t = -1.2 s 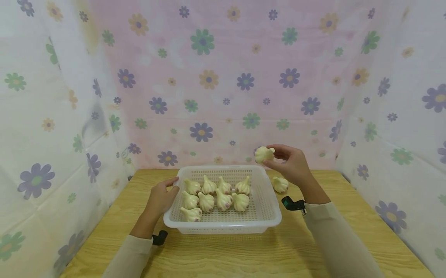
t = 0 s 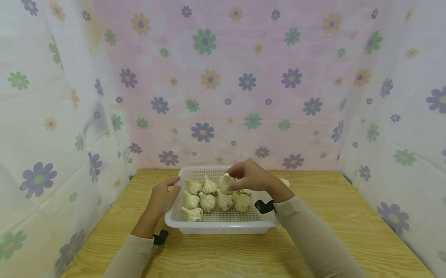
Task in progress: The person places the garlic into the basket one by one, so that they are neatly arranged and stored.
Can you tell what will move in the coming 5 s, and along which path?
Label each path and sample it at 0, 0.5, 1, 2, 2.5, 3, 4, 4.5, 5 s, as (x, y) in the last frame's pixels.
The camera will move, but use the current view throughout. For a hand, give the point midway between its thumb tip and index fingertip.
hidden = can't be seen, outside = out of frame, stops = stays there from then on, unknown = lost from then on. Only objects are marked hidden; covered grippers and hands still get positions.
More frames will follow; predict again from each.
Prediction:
white garlic bulb: (226, 184) (221, 200) (215, 209) (213, 213) (213, 213) (212, 216) stops
right hand: (230, 182) (223, 197) (226, 203) (217, 212) (216, 212) (217, 211) (222, 194) (249, 174) (275, 164)

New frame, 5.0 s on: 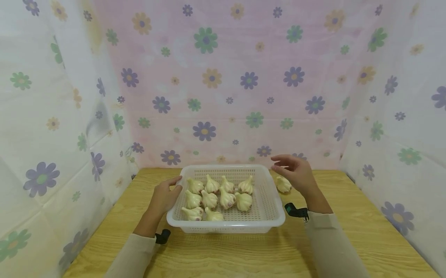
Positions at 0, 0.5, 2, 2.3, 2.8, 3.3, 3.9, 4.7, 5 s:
right hand: (277, 164) (289, 168) (285, 181) (286, 181) (286, 183) (286, 183) (286, 182) (286, 177) (286, 175)

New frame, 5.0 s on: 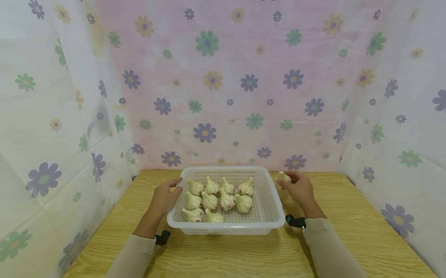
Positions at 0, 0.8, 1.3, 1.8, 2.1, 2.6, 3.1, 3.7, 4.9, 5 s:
white garlic bulb: (284, 180) (284, 173) (283, 169) (279, 165) (270, 165) (249, 177) (241, 194) (237, 205) (236, 215) (236, 216)
right hand: (286, 177) (288, 169) (287, 165) (281, 163) (273, 161) (249, 174) (241, 191) (238, 202) (243, 209) (242, 211)

